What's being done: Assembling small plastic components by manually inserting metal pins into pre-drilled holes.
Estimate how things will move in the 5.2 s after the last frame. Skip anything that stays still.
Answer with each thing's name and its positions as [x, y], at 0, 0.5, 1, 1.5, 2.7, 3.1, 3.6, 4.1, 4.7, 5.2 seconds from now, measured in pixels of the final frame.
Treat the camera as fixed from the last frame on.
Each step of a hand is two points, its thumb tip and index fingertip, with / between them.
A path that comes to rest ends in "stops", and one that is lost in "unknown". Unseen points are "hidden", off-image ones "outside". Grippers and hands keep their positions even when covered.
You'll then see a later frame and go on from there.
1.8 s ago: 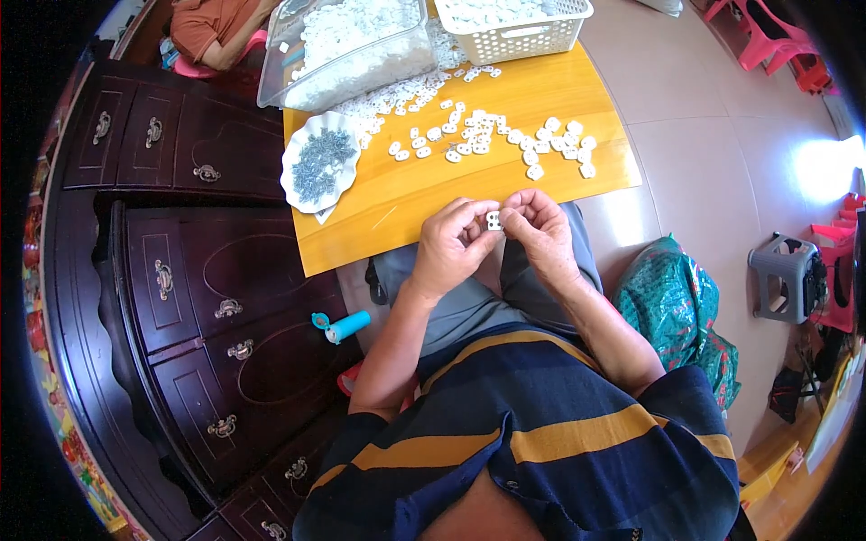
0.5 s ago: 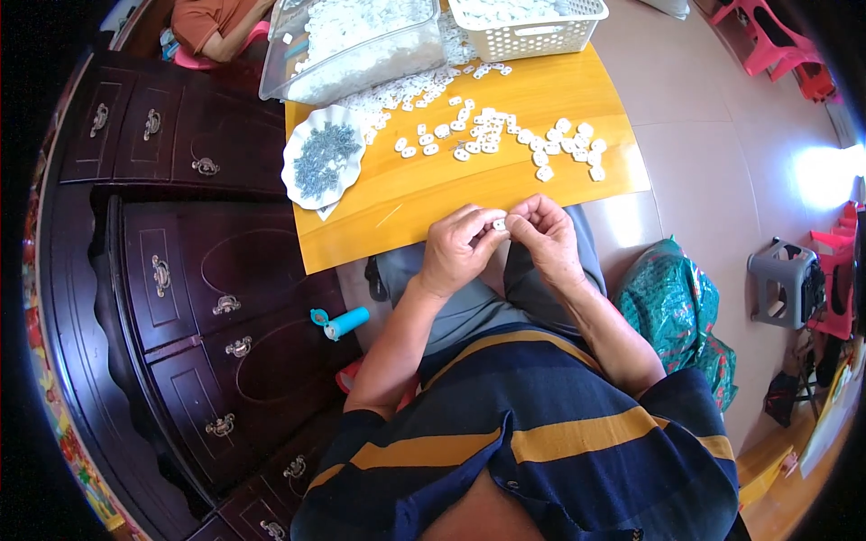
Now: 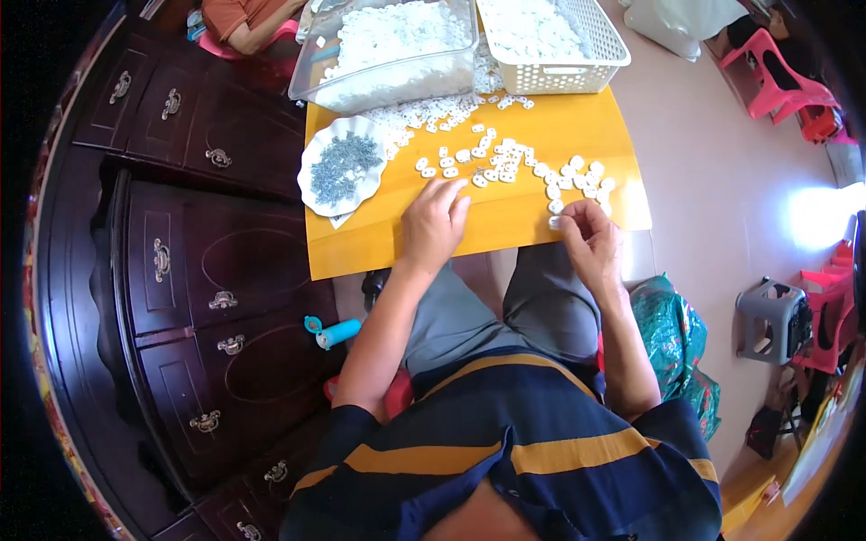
white plastic cord lock: [555, 222] [576, 198] stops
left hand: [468, 199]/[466, 184] [479, 173]/[477, 173] [473, 178]/[467, 179] [478, 189]/[473, 190] [486, 190]/[480, 190] [481, 193]/[476, 191] [478, 189]/[473, 189] [487, 225]/[482, 225] [493, 256]/[489, 255] [485, 250]/[480, 250]
right hand: [564, 219]/[567, 217] [590, 203]/[594, 200] [551, 196]/[549, 180] [527, 189]/[527, 180] [499, 185]/[501, 192] [509, 178]/[508, 182] [523, 174]/[526, 173] [530, 162]/[531, 159] [525, 167]/[524, 162] [515, 172]/[515, 168]

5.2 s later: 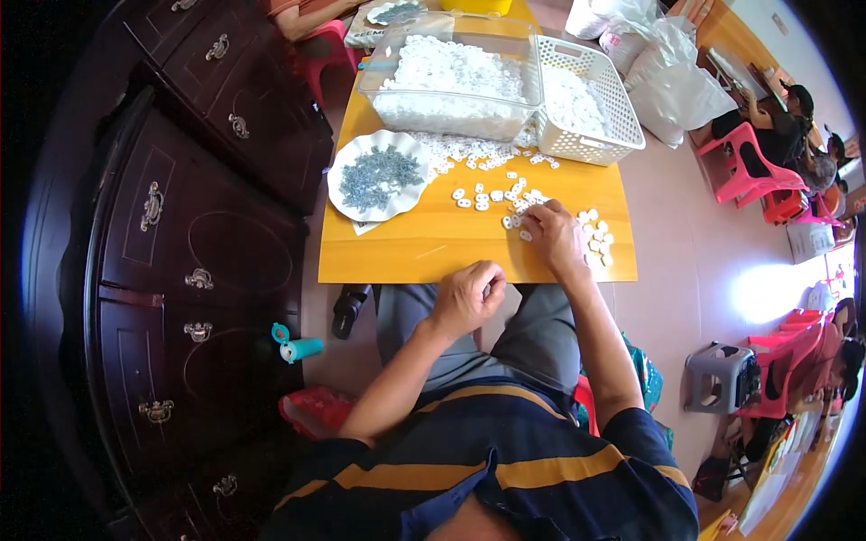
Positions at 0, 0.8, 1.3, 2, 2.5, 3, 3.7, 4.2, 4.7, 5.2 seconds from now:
white two-hole plastic housing: [525, 235] [522, 243] [522, 243] [522, 243] [522, 243] [522, 243] [523, 243] [523, 248] [539, 292] [552, 307]
small white plastic insert: hidden [531, 260] [519, 289] [524, 290] [523, 291] [522, 290] [538, 281] [540, 279] [553, 271] [551, 256]
left hand: [502, 281]/[498, 280] [490, 273]/[486, 273] [513, 285]/[513, 282] [519, 284]/[520, 278] [520, 284]/[519, 277] [519, 286]/[520, 276] [513, 256]/[519, 239] [517, 256]/[518, 250] [531, 291]/[536, 283] [546, 308]/[547, 302]
right hand: [530, 220]/[530, 216] [537, 255]/[536, 260] [528, 284]/[523, 284] [532, 287]/[532, 279] [530, 289]/[532, 282] [527, 290]/[533, 288] [542, 279]/[550, 280] [545, 276]/[553, 279] [558, 270]/[565, 272] [558, 257]/[563, 258]

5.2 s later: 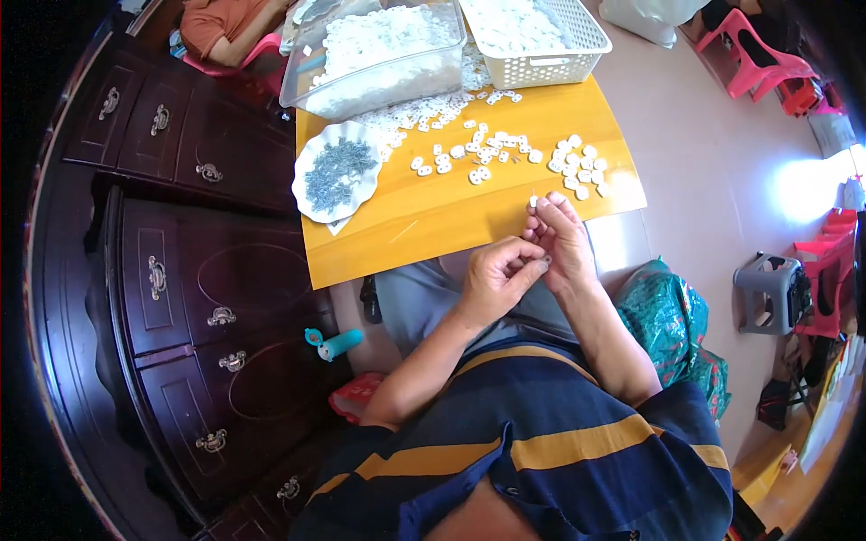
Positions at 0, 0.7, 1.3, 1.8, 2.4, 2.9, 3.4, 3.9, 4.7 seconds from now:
white two-hole plastic housing: [544, 260] [487, 227] [492, 230] [494, 231] [502, 237] [504, 232] [503, 242] [505, 243] [510, 240]
small white plastic insert: [533, 202] [511, 232] [506, 243] [506, 245] [506, 246] [507, 241] [506, 248] [507, 248] hidden
left hand: [541, 261]/[540, 254] [483, 230]/[488, 218] [487, 232]/[492, 219] [488, 231]/[493, 220] [494, 238]/[499, 230] [511, 250]/[506, 224] [510, 252]/[509, 229] [513, 254]/[509, 229] [516, 247]/[513, 228]
right hand: [541, 201]/[549, 200] [520, 227]/[529, 223] [511, 237]/[521, 236] [513, 239]/[521, 238] [510, 243]/[520, 239] [514, 236]/[524, 230] [516, 234]/[519, 230] [517, 232]/[521, 227] [520, 235]/[526, 229]

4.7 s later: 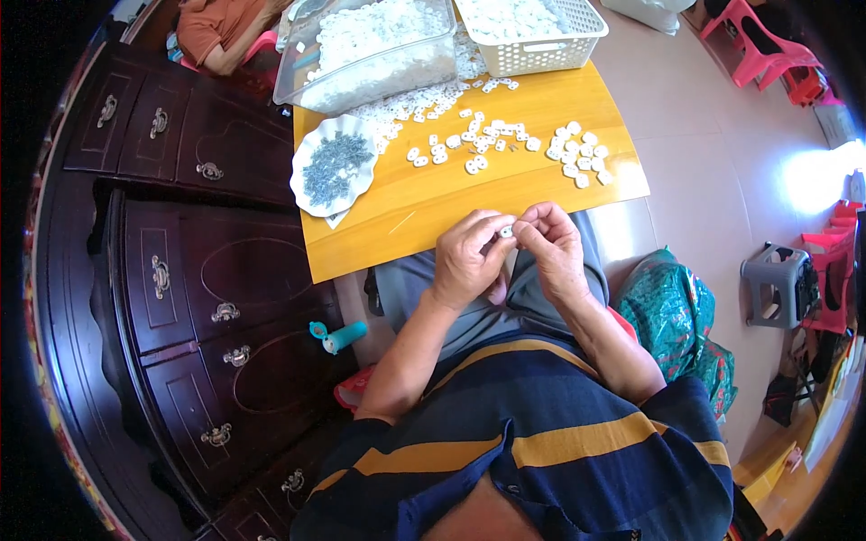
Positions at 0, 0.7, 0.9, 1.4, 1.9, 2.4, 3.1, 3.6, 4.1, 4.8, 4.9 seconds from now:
white two-hole plastic housing: [506, 231] [554, 184] [559, 181] [548, 179] stops
left hand: [513, 239]/[510, 219] [470, 182]/[468, 158] [472, 172]/[471, 153] [462, 174]/[463, 163] [480, 226]/[474, 219] [486, 240]/[481, 238] [495, 234]/[489, 230] [488, 228]/[484, 227] [477, 221]/[477, 227] [469, 227]/[472, 233] [470, 227]/[472, 233]
right hand: [517, 226]/[523, 220] [559, 184]/[562, 178] [565, 179]/[567, 173] [566, 177]/[566, 170] [538, 190]/[539, 184] [529, 207]/[530, 198] [506, 222]/[501, 237] [501, 225]/[502, 232] [497, 221]/[501, 220] [525, 118]/[527, 116] [523, 119]/[524, 117]

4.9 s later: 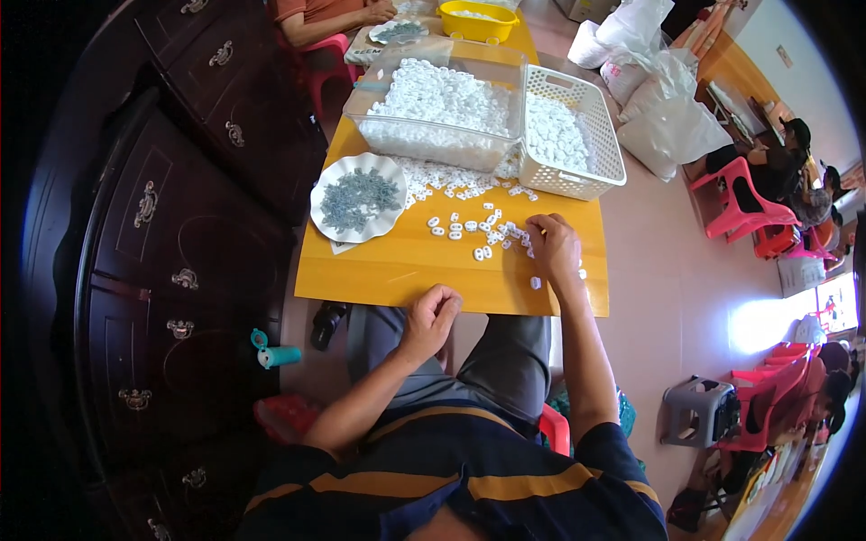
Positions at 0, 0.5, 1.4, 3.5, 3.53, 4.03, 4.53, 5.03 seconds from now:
left hand: [457, 300]/[457, 306] [458, 300]/[458, 305] [474, 300]/[472, 301] [476, 308]/[476, 310] [476, 309]/[476, 310] [476, 308]/[475, 309] [473, 297]/[475, 288] [472, 256]/[471, 243]
right hand: [530, 227]/[531, 225] [523, 224]/[526, 222] [477, 315]/[476, 315] [488, 313]/[481, 316] [488, 313]/[481, 316] [485, 316]/[483, 323] [492, 310]/[486, 317] [500, 305]/[493, 312]

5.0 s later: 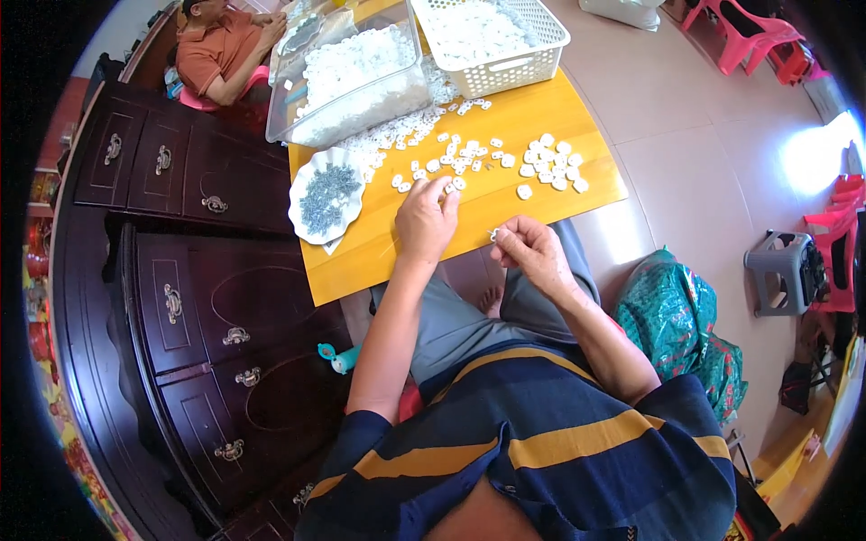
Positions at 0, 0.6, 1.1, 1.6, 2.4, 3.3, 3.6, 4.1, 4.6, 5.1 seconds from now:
white two-hole plastic housing: [449, 187] [451, 209] [472, 235] [493, 254] [525, 267] [475, 241] [481, 242] stops
small white plastic insert: [494, 234] [494, 236] [490, 239] [501, 228] [514, 219] [489, 246] stops
left hand: [454, 194]/[447, 181] [449, 209]/[450, 205] [467, 231]/[472, 220] [488, 248]/[494, 246] [520, 268]/[520, 261] [471, 241]/[475, 229] [477, 244]/[481, 234] [489, 255]/[486, 231] stops
right hand: [499, 231]/[497, 241] [499, 232]/[495, 242] [496, 235]/[493, 244] [507, 226]/[501, 233] [520, 217]/[513, 223] [493, 242]/[491, 249] [493, 242]/[491, 250] [492, 241]/[487, 245] [499, 236]/[492, 241] [497, 239]/[492, 248]

